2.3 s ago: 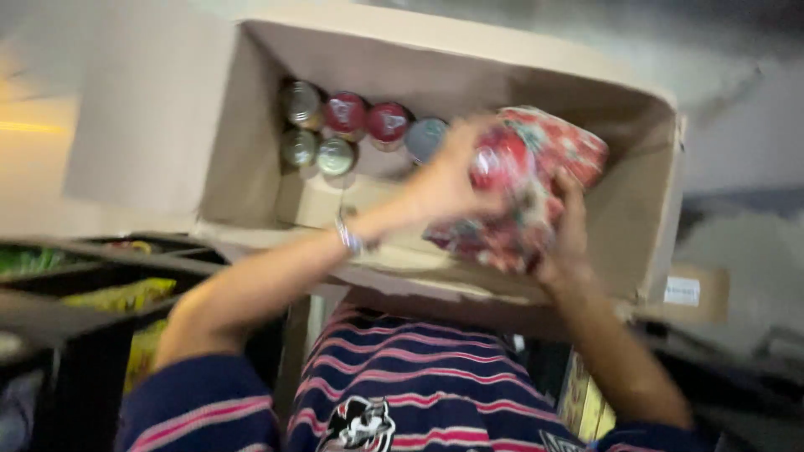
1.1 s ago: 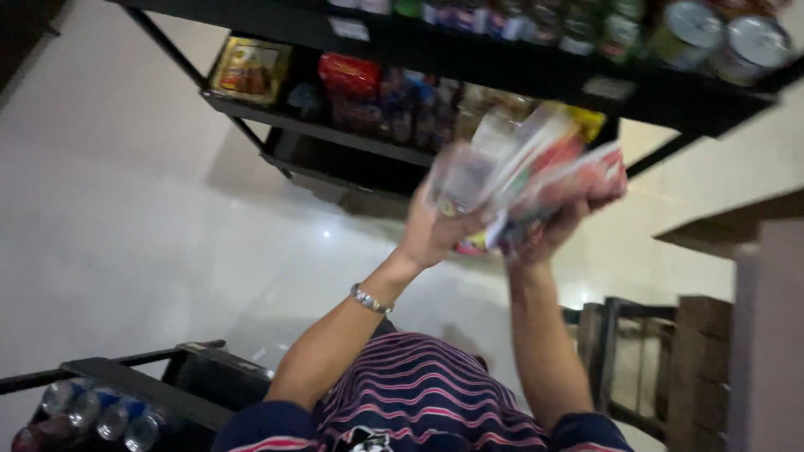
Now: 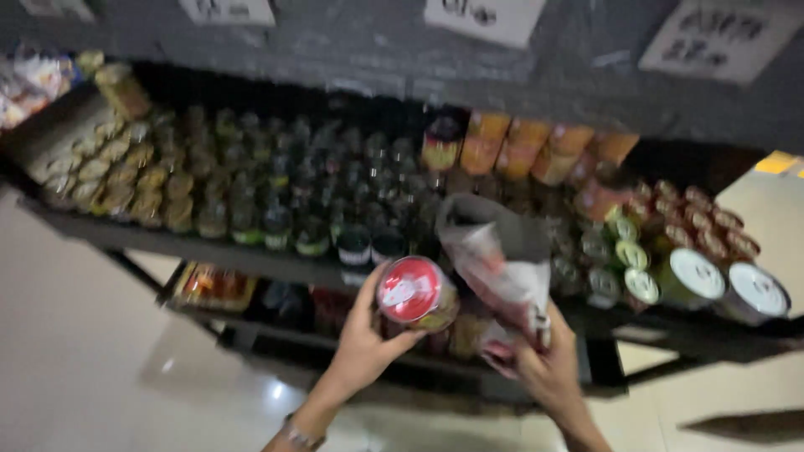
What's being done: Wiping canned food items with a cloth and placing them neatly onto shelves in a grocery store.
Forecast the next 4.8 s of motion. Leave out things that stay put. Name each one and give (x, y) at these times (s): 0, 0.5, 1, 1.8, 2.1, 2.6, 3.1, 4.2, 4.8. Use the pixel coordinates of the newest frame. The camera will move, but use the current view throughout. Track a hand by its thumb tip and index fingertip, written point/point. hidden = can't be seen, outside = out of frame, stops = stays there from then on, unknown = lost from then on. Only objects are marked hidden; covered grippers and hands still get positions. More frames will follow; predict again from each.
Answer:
floral cloth: (500, 270) (472, 241) (438, 240) (441, 194) (439, 197) (453, 197) (598, 387) outside outside
red pull-tab can: (415, 295) (374, 218) (406, 151) (434, 114) (435, 112) (440, 126) stops
left hand: (422, 332)/(391, 263) (385, 238)/(370, 183) (415, 158)/(405, 111) (443, 117)/(439, 81) (441, 124)/(429, 78) (430, 129)/(408, 90) outside/(612, 440) outside outside
right hand: (514, 323)/(507, 291) (478, 279)/(457, 249) (458, 279)/(440, 259) (454, 231)/(439, 199) (454, 234)/(439, 200) (466, 230)/(454, 198) outside/(566, 439) outside outside

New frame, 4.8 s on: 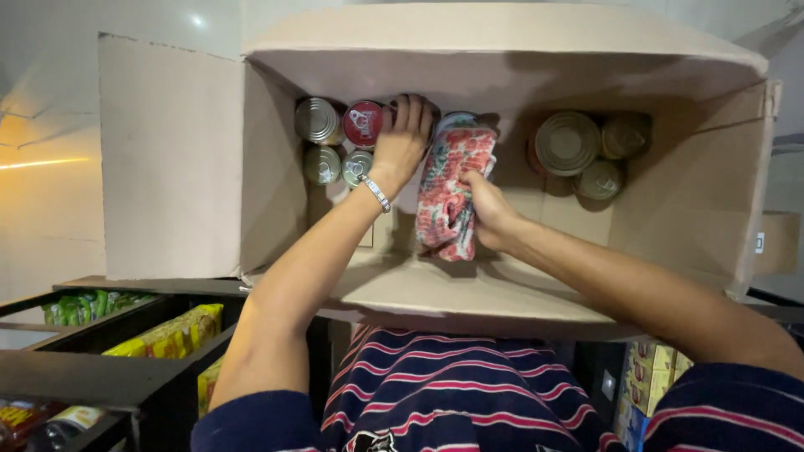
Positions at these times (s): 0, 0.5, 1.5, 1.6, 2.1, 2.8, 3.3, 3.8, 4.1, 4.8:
floral cloth: (452, 188) (502, 150) (286, 413) (316, 446) outside outside outside outside outside outside
red pull-tab can: (404, 122) (448, 186) outside outside outside outside outside outside outside outside
left hand: (419, 133)/(419, 105) (479, 224)/(455, 142) outside outside outside outside outside outside outside outside
right hand: (459, 175)/(439, 182) (498, 157)/(458, 153) (359, 425)/(334, 432) outside outside outside outside outside outside outside

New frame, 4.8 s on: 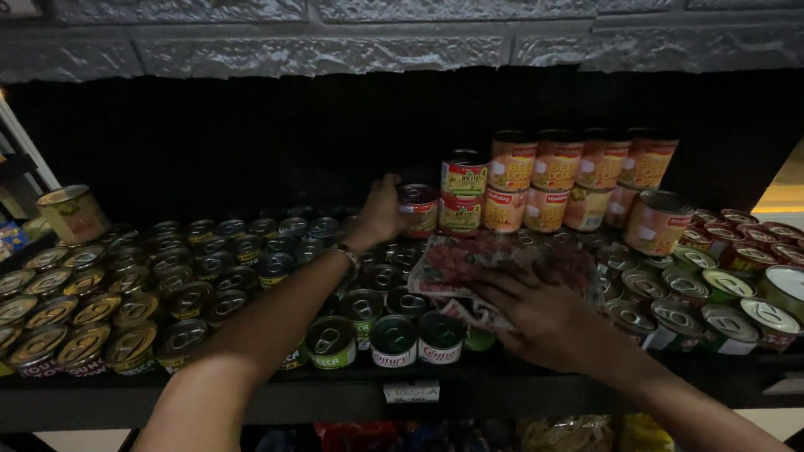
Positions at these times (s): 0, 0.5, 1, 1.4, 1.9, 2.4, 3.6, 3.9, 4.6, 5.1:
floral cloth: (484, 270) (544, 289) outside hidden hidden outside hidden hidden hidden outside
red pull-tab can: (417, 211) (438, 224) stops
left hand: (422, 219)/(396, 173) (465, 352)/(475, 321) unknown
right hand: (502, 339)/(473, 285) (575, 374)/(567, 357) outside unknown

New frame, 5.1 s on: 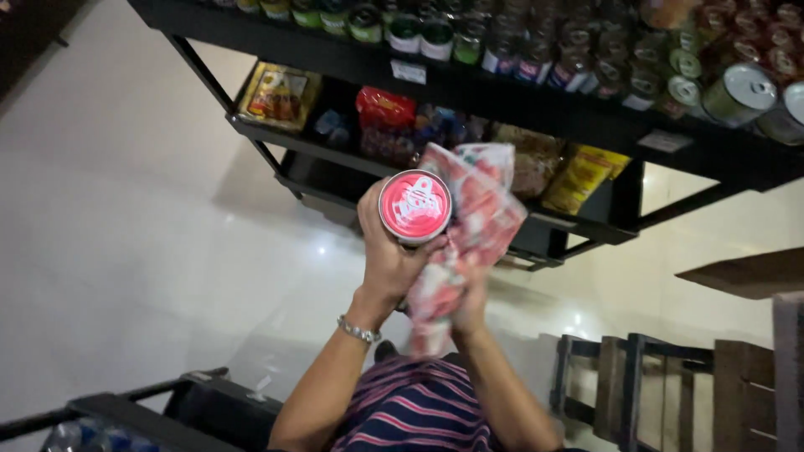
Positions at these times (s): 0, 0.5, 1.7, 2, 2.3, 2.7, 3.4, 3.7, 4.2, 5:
floral cloth: (471, 232) (472, 156) (477, 1) outside outside outside (598, 229) (691, 405) outside outside
red pull-tab can: (415, 210) (416, 126) outside outside outside outside outside hidden hidden hidden
left hand: (454, 249)/(392, 185) (426, 187)/(431, 130) outside outside outside outside (588, 228)/(641, 188) (666, 387)/(754, 381) outside outside
right hand: (474, 263)/(453, 245) (446, 211)/(444, 174) (498, 16)/outside (490, 22)/outside (475, 20)/outside (486, 30)/outside (531, 285)/(521, 274) (670, 425)/(685, 395) outside outside

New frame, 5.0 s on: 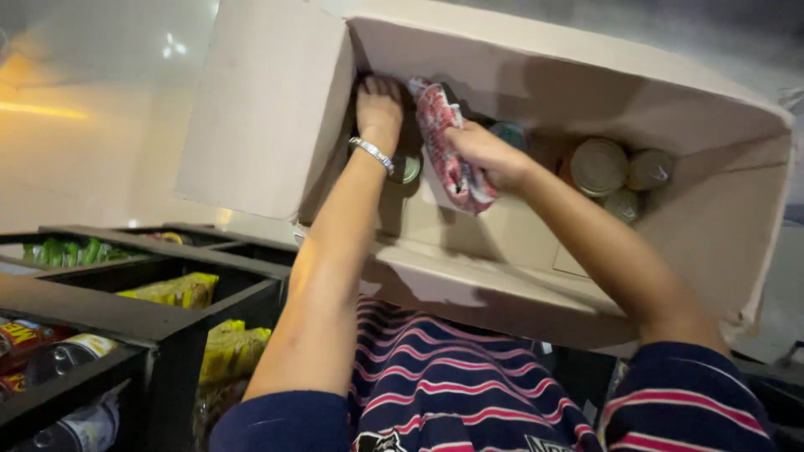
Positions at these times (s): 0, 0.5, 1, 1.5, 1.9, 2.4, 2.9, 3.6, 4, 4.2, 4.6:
floral cloth: (450, 148) (444, 168) (564, 174) (419, 307) (379, 334) outside outside outside outside outside outside
orange Holiday can: (377, 94) (437, 137) (483, 145) (342, 290) outside outside outside outside outside outside outside
left hand: (392, 99)/(384, 77) (446, 168)/(428, 108) (510, 186)/(454, 97) (377, 324)/(335, 267) outside/(334, 430) outside outside outside outside outside outside
right hand: (442, 135)/(430, 136) (465, 124)/(431, 131) (575, 208)/(525, 179) (440, 387)/(435, 276) (427, 433)/(401, 387) outside outside outside outside outside outside

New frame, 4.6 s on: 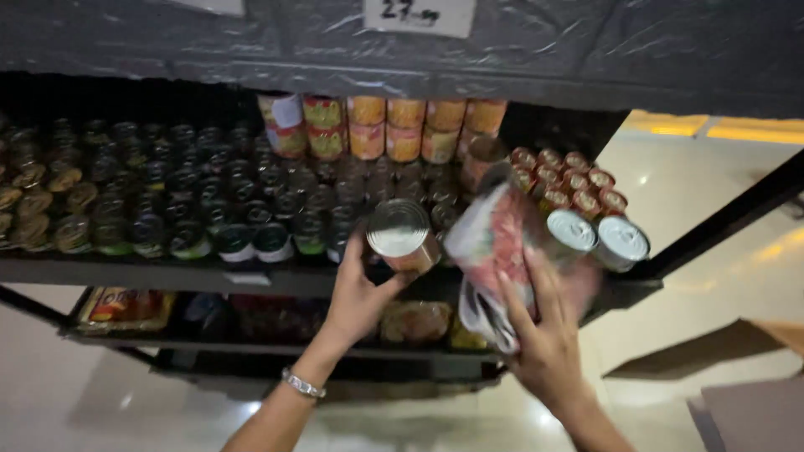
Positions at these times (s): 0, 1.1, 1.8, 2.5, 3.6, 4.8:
floral cloth: (509, 257) (445, 251) (502, 299) outside outside outside
orange Holiday can: (403, 236) (437, 160) (466, 175) hidden hidden hidden
left hand: (409, 274)/(377, 214) (437, 168)/(424, 125) (424, 195)/(412, 170) outside outside outside
right hand: (496, 322)/(504, 273) (457, 297)/(429, 272) (546, 326)/(543, 282) outside outside outside

